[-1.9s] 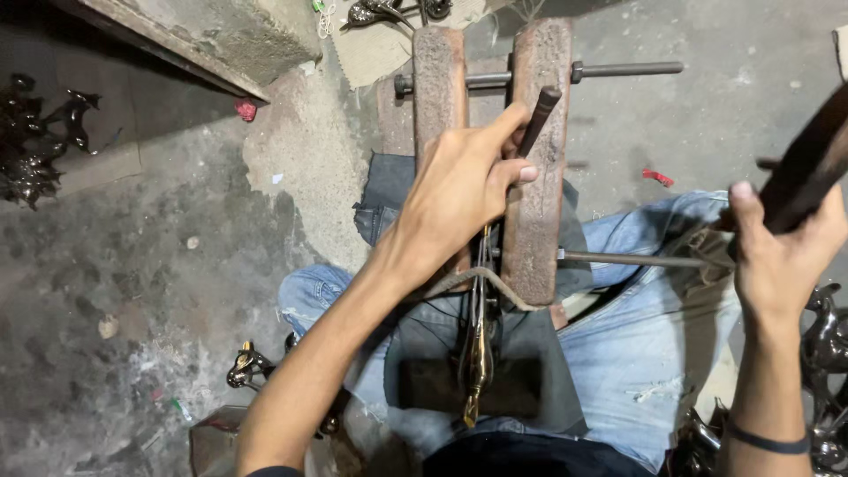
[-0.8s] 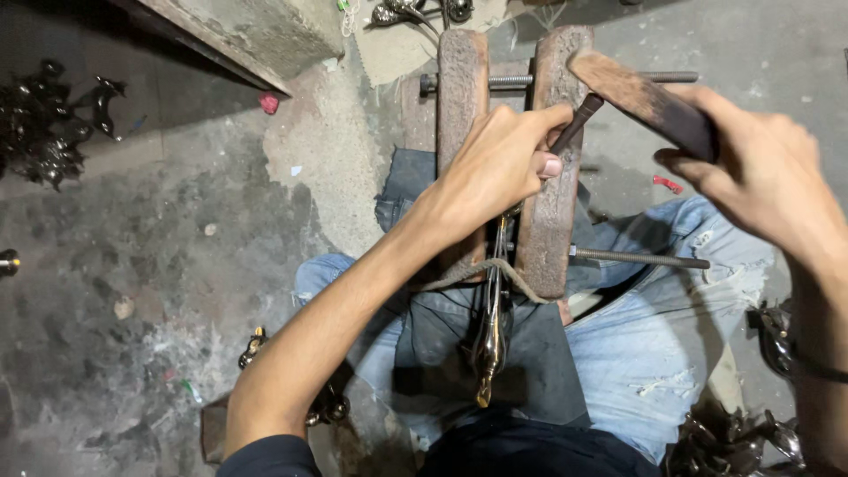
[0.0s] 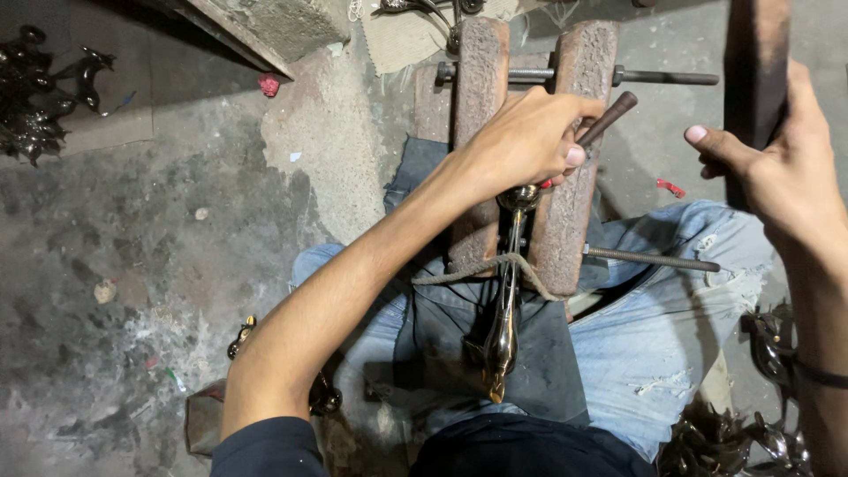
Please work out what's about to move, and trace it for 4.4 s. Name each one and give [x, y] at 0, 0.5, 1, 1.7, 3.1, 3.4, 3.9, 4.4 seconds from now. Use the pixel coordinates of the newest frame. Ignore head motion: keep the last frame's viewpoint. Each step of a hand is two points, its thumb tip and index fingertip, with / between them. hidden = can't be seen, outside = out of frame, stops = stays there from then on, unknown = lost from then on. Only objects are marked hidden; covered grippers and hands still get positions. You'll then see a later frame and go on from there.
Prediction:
dark metal chisel punch: [599, 126] [605, 127] [592, 131] [568, 119] [610, 102] [580, 111] [529, 122] [555, 110]
flat wooden mallet stick: [757, 82] [776, 104] [806, 98] [721, 63] [716, 45] [690, 75] [673, 20] [627, 21]
left hand: [577, 157]/[597, 117] [577, 156]/[596, 112] [546, 166]/[589, 118] [557, 153]/[561, 116] [588, 130]/[612, 81] [556, 143]/[577, 106] [526, 146]/[526, 125] [535, 143]/[549, 106]
right hand: [692, 134]/[745, 77] [713, 131]/[746, 76] [720, 137]/[756, 68] [692, 110]/[701, 53] [708, 133]/[707, 49] [721, 121]/[710, 38] [673, 93]/outside [673, 71]/outside

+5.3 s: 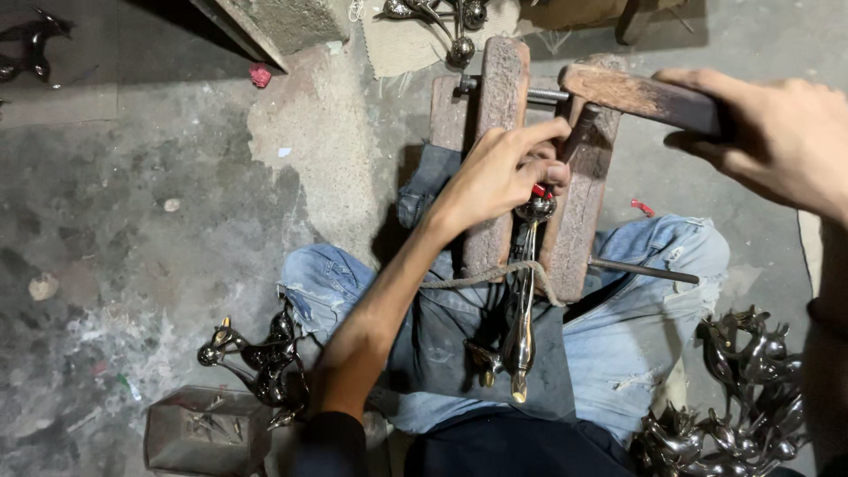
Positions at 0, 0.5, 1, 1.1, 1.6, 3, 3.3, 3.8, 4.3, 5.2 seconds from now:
dark metal chisel punch: [567, 138] [545, 147] [521, 143] [523, 141] [561, 131] [509, 153] [463, 151] [500, 150] [511, 143] [504, 147]
flat wooden mallet stick: [647, 99] [614, 96] [653, 29] [638, 24] [637, 50] [564, 43] [569, 54] [554, 63] [542, 84] hidden
left hand: [541, 161]/[567, 132] [537, 171]/[540, 154] [536, 163]/[529, 162] [538, 162]/[530, 162] [541, 158]/[558, 125] [527, 176]/[522, 173] [489, 161]/[491, 155] [526, 167]/[515, 167] stops
right hand: [682, 152]/[666, 81] [684, 98]/[669, 31] [667, 64]/[666, 15] [635, 69]/[628, 33] [652, 103]/[654, 27] [621, 88]/[597, 33] [606, 97]/[585, 38] [595, 99]/[574, 38] [594, 112]/[547, 57] unknown

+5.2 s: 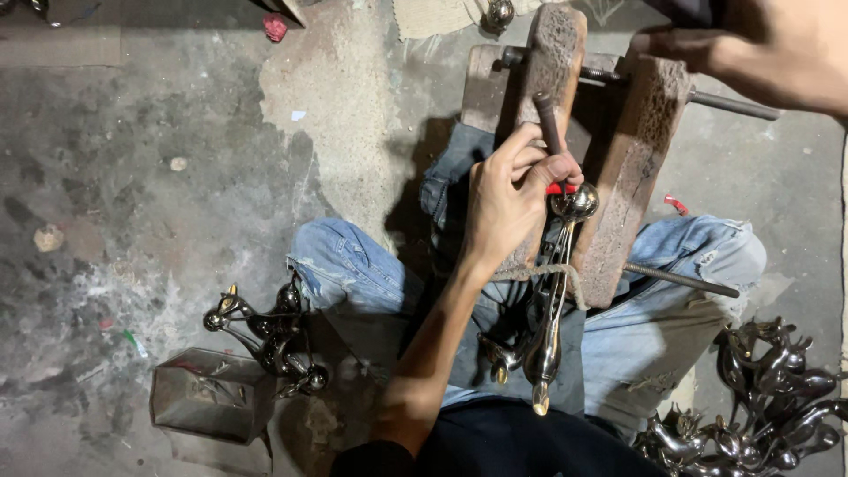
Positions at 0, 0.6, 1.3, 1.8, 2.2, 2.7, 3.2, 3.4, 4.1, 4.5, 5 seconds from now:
dark metal chisel punch: [550, 133] [536, 131] [554, 127] [555, 131] [466, 166] [441, 247] [433, 314] [437, 320] [457, 336] [464, 365] [449, 337]
flat wooden mallet stick: hidden [582, 26] [640, 10] [747, 85] [813, 132] [709, 267] outside outside stops
thin rope loop: [558, 268] [558, 268] [558, 268] [558, 268] [558, 268] [558, 268] [558, 268] [558, 268] [534, 402] [528, 427] [500, 389]
left hand: [570, 155]/[563, 154] [560, 151]/[552, 153] [569, 150]/[564, 147] [565, 156]/[566, 148] [493, 182]/[490, 166] [461, 257]/[459, 245] [468, 322]/[452, 318] [477, 330]/[458, 324] [512, 352]/[505, 336] [524, 374]/[516, 362] [486, 345]/[475, 322]

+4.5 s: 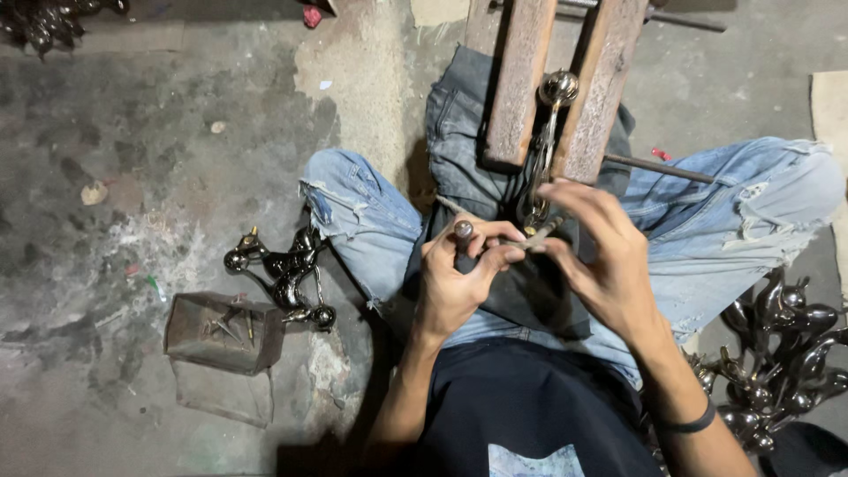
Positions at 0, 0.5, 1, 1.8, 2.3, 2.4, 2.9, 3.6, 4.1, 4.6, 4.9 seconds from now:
dark metal chisel punch: [464, 242] [451, 241] [433, 205] [530, 156] [578, 162] [580, 162] [584, 165] [560, 157] [523, 155] [525, 148] [527, 149]
flat wooden mallet stick: [562, 298] [562, 298] [597, 260] [621, 234] [738, 196] [749, 131] [702, 110] [735, 56] [611, 69] [651, 18] [660, 1]
thin rope loop: [519, 244] [494, 227] [563, 209] stops
left hand: [519, 248]/[512, 236] [486, 246]/[476, 228] [461, 208]/[445, 189] [547, 189]/[545, 162] [560, 188]/[581, 156] [560, 187]/[585, 148] [560, 186]/[587, 149] [543, 179]/[562, 149] [532, 181]/[529, 165] [542, 178]/[533, 158] [538, 175]/[534, 156]
right hand: [545, 242]/[552, 200] [541, 284]/[539, 199] [748, 194]/[779, 188] [619, 224]/[620, 219] [737, 215]/[730, 216] [720, 184]/[725, 180] [694, 177]/[691, 149] [684, 143]/[697, 85] [662, 108]/[625, 68] [628, 115]/[643, 61] [628, 105]/[641, 53]

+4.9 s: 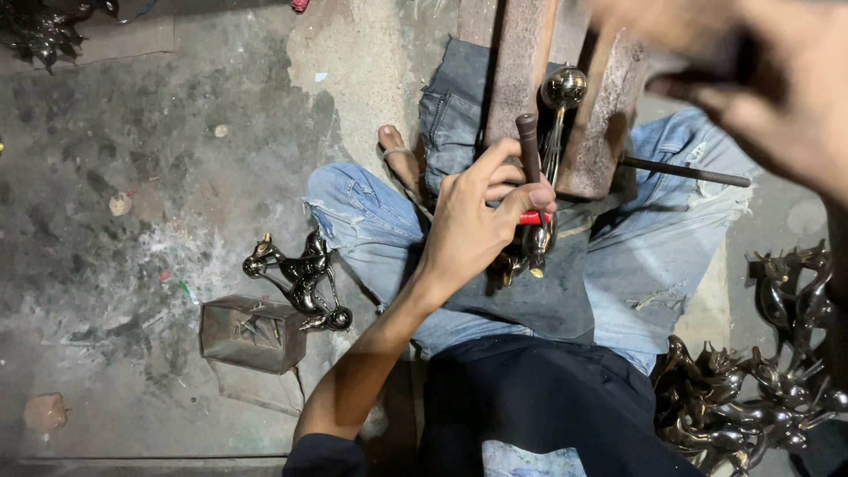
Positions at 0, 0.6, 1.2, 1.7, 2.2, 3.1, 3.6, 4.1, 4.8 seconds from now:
dark metal chisel punch: [531, 156] [547, 159] [568, 169] [598, 178] [621, 208] [623, 248] [575, 165] [579, 171] [606, 184]
flat wooden mallet stick: [676, 29] [701, 31] [652, 118] [723, 135] [790, 186] [770, 267] [723, 207] [795, 111] [793, 133]
left hand: [545, 187]/[540, 164] [541, 190]/[545, 151] [550, 194]/[562, 160] [569, 201]/[596, 163] [579, 214]/[624, 192] [584, 246]/[634, 242] [569, 201]/[581, 175] [563, 200]/[574, 167] [571, 203]/[595, 176]
right hand: [653, 97]/[670, 33] [683, 114]/[644, 40] [716, 138]/[703, 75] [707, 187]/[728, 108] [709, 236]/[735, 181] [734, 276]/[776, 265] [674, 236]/[725, 207] [703, 147]/[776, 87] [722, 165]/[782, 120]

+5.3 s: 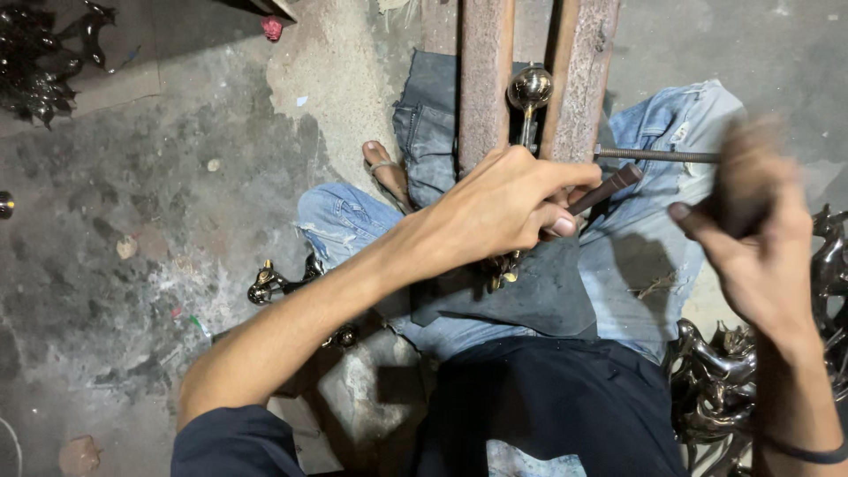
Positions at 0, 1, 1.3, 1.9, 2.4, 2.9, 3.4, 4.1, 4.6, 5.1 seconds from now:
dark metal chisel punch: [599, 193] [613, 207] [598, 201] [607, 216] [609, 211] [559, 137] [527, 151] [548, 152] [573, 156] [595, 176]
flat wooden mallet stick: [745, 179] [710, 257] [712, 237] [752, 225] [706, 212] [711, 176] [744, 45] [685, 46] [675, 113] [703, 159]
left hand: [568, 215]/[596, 182] [578, 223]/[616, 202] [562, 232]/[590, 191] [566, 241]/[610, 211] [561, 220]/[616, 197] [554, 183]/[569, 134] [535, 190]/[524, 146] [541, 193]/[543, 158] [554, 193]/[566, 143] [567, 214]/[598, 158]
right hand: [686, 226]/[714, 160] [657, 266]/[697, 244] [651, 248]/[670, 244] [680, 240]/[708, 230] [660, 231]/[697, 200] [664, 221]/[687, 170] [690, 108]/[695, 54] [705, 123]/[664, 63] [686, 154]/[696, 98] [663, 210]/[686, 157]

